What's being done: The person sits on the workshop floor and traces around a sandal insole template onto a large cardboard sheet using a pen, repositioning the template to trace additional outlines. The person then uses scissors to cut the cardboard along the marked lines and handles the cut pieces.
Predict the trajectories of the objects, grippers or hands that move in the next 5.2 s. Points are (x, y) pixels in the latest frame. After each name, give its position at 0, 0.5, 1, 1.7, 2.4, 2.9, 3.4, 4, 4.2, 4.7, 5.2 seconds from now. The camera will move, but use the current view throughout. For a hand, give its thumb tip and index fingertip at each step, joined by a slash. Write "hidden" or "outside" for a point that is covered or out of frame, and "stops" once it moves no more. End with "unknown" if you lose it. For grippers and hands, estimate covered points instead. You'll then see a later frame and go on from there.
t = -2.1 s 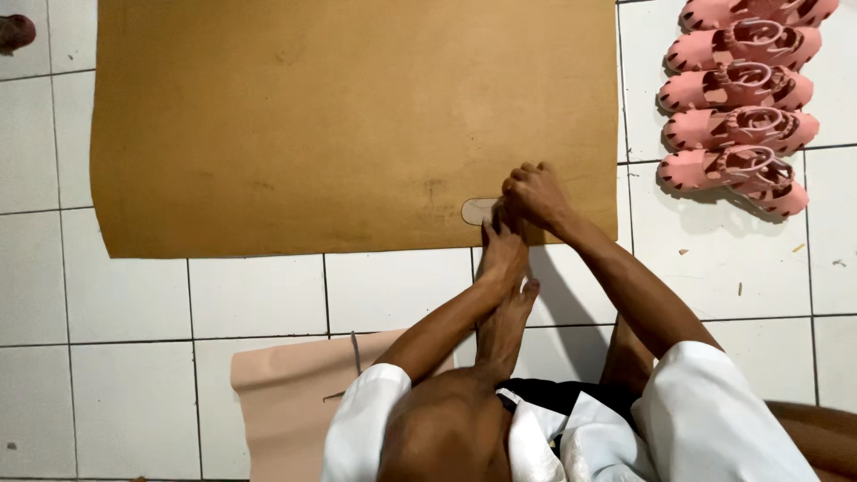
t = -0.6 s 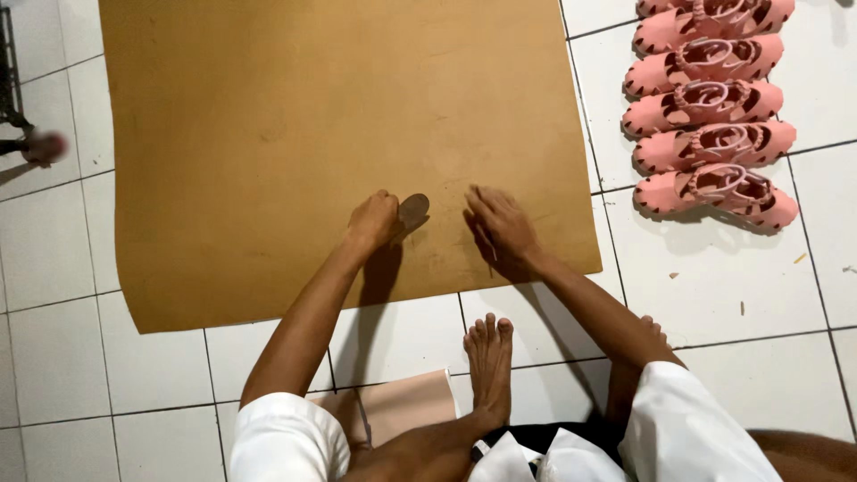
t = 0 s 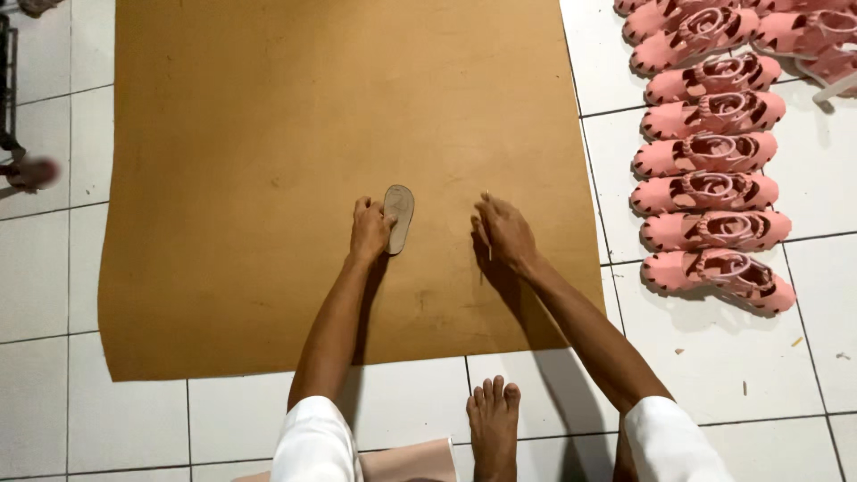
gray insole template: (398, 218) (406, 208) (409, 206) (405, 212) (442, 150) (531, 258) (439, 320) (430, 318) (422, 307) (417, 324) (419, 311)
thin pen: (489, 245) (486, 223) (481, 147) (477, 184) hidden hidden (468, 359) (452, 351) (478, 341) stops
left hand: (395, 216)/(384, 212) (404, 208)/(387, 203) (407, 207)/(388, 198) (405, 208)/(379, 191) (438, 151)/(418, 163) (412, 291)/(408, 289) (418, 346)/(412, 333) (409, 317)/(388, 286) (419, 315)/(433, 282) (418, 343)/(402, 313) (409, 325)/(395, 304)
right hand: (484, 223)/(482, 208) (481, 202)/(485, 169) (471, 129)/(481, 86) (465, 161)/(481, 126) (467, 167)/(455, 168) (552, 281)/(553, 280) (458, 344)/(463, 327) (436, 338)/(443, 320) (463, 325)/(468, 318) (466, 333)/(473, 322) (469, 329)/(478, 320)

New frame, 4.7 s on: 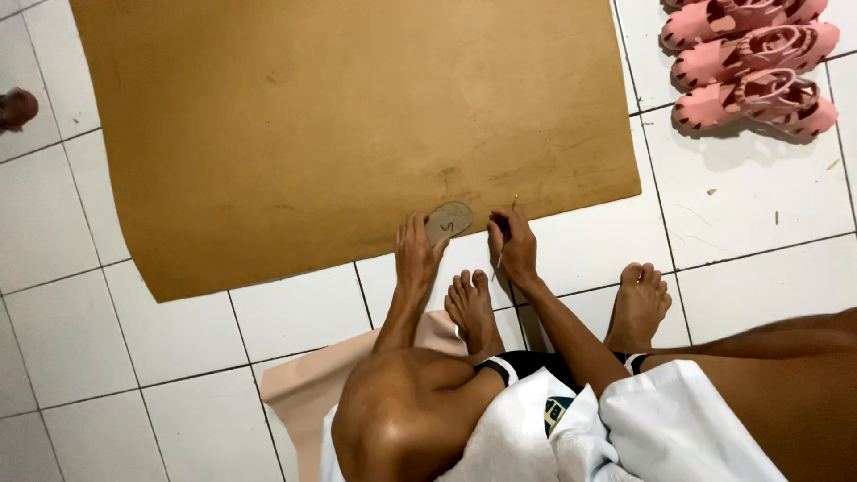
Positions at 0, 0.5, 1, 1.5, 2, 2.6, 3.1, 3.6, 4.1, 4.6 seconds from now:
left hand: (446, 242)/(426, 215) (435, 225)/(418, 208) (438, 248)/(427, 226) (438, 249)/(422, 228) (432, 254)/(422, 231) stops

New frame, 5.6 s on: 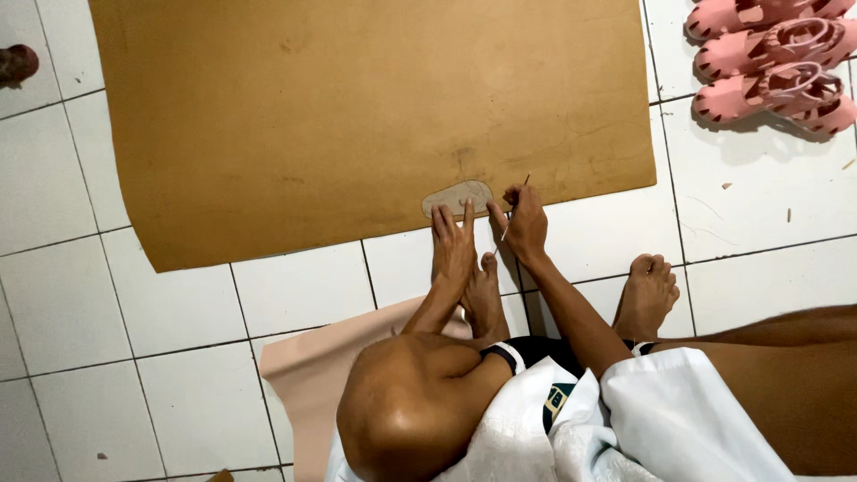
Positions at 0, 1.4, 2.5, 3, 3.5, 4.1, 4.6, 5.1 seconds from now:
gray insole template: (457, 201) (448, 196) (474, 185) (472, 188) (469, 190) (460, 192) (453, 195) (460, 192)
thin pen: (513, 212) hidden (496, 189) (494, 198) (468, 213) (512, 175) (455, 202) (441, 205)
left hand: (468, 232)/(467, 196) (482, 215)/(472, 192) (474, 192)/(474, 193) (475, 189)/(474, 190) (466, 200)/(474, 194) (475, 210)/(475, 190) (484, 222)/(479, 200) (487, 228)/(481, 205)
right hand: (489, 203)/(510, 193) (438, 182)/(436, 173) (488, 188)/(492, 178) (487, 198)/(491, 188) (461, 212)/(461, 204) (491, 179)/(493, 174) (448, 217)/(442, 211) (433, 215)/(431, 210)

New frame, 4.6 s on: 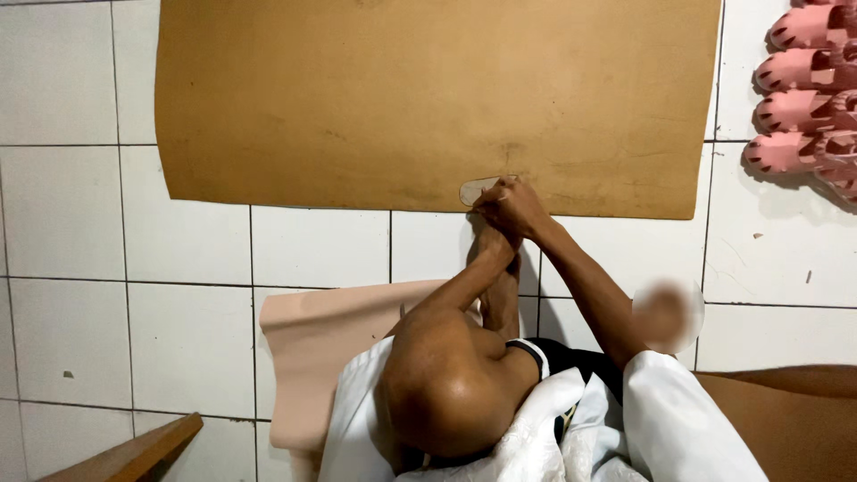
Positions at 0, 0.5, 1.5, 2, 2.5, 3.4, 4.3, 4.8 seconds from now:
gray insole template: (487, 191) (495, 190) (492, 206) (486, 141) (489, 148) (491, 157) stops
thin pen: (490, 198) (476, 198) (574, 189) (579, 191) (543, 157) (548, 171) stops
left hand: (512, 225)/(512, 203) (514, 231)/(512, 208) (522, 221)/(509, 205) (462, 170)/(455, 161) (453, 181)/(457, 153) (454, 187)/(457, 165) stops
right hand: (480, 211)/(475, 205) (466, 207)/(465, 201) (569, 165)/(565, 155) (567, 165)/(563, 160) (517, 152)/(541, 143) (522, 162)/(546, 155) stops

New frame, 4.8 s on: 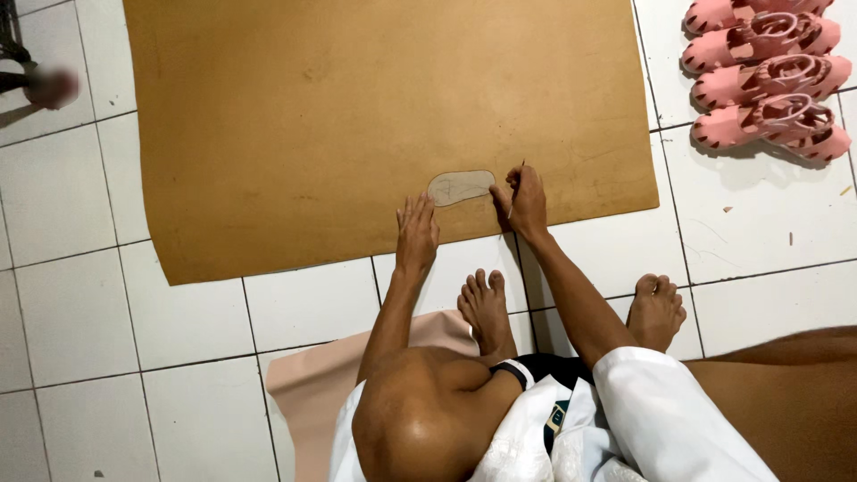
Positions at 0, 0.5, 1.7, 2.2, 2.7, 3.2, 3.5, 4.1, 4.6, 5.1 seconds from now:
thin pen: (516, 190) (518, 187) (518, 188) (525, 189) (519, 188) (520, 188) (528, 182) (469, 158) (477, 166) (500, 178)
left hand: (432, 221)/(430, 198) (432, 220)/(430, 199) (435, 222)/(435, 201) (453, 213)/(466, 184) (453, 223)/(449, 194) (451, 216)/(450, 192) (462, 214)/(471, 183) (468, 210)/(464, 203) (467, 209)/(468, 192) (462, 194)/(475, 180)
right hand: (492, 184)/(511, 176) (493, 185)/(512, 175) (493, 185)/(512, 175) (503, 175)/(517, 171) (491, 185)/(513, 173) (491, 185)/(514, 173) (516, 176)/(521, 165) (458, 162)/(460, 158) (470, 177)/(474, 164) (494, 180)/(499, 174)

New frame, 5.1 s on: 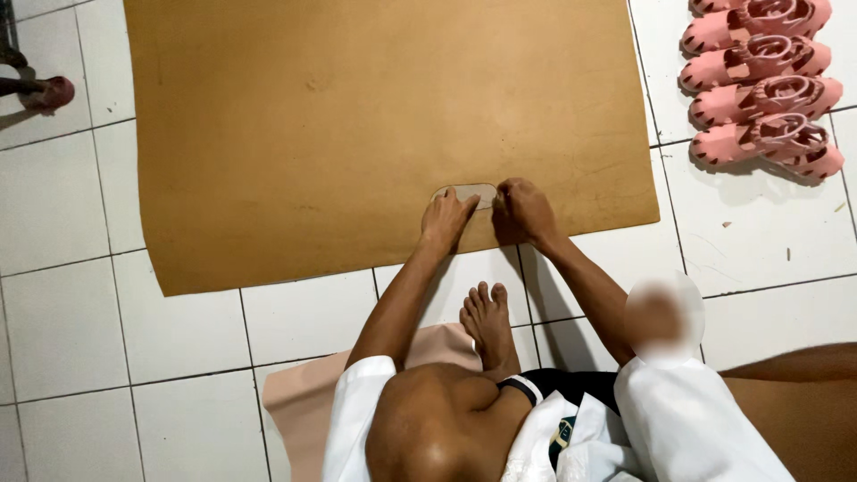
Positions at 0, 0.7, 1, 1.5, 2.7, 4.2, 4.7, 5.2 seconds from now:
gray insole template: (465, 197) (464, 197) (467, 196) (469, 195) (454, 200) (447, 223) (371, 247) (405, 114)
thin pen: (502, 191) (502, 192) (501, 202) (476, 208) (458, 201) (573, 178) (531, 199) (495, 220)
left hand: (462, 206)/(475, 193) (463, 206)/(477, 193) (459, 210)/(473, 197) (462, 210)/(467, 201) (490, 224)/(473, 195) (454, 236)/(441, 216) (371, 246)/(365, 235) (428, 110)/(432, 101)
right hand: (496, 193)/(501, 187) (498, 194)/(501, 189) (493, 206)/(498, 199) (468, 216)/(472, 210) (450, 216)/(449, 212) (565, 166)/(561, 153) (527, 183)/(527, 171) (482, 222)/(480, 217)

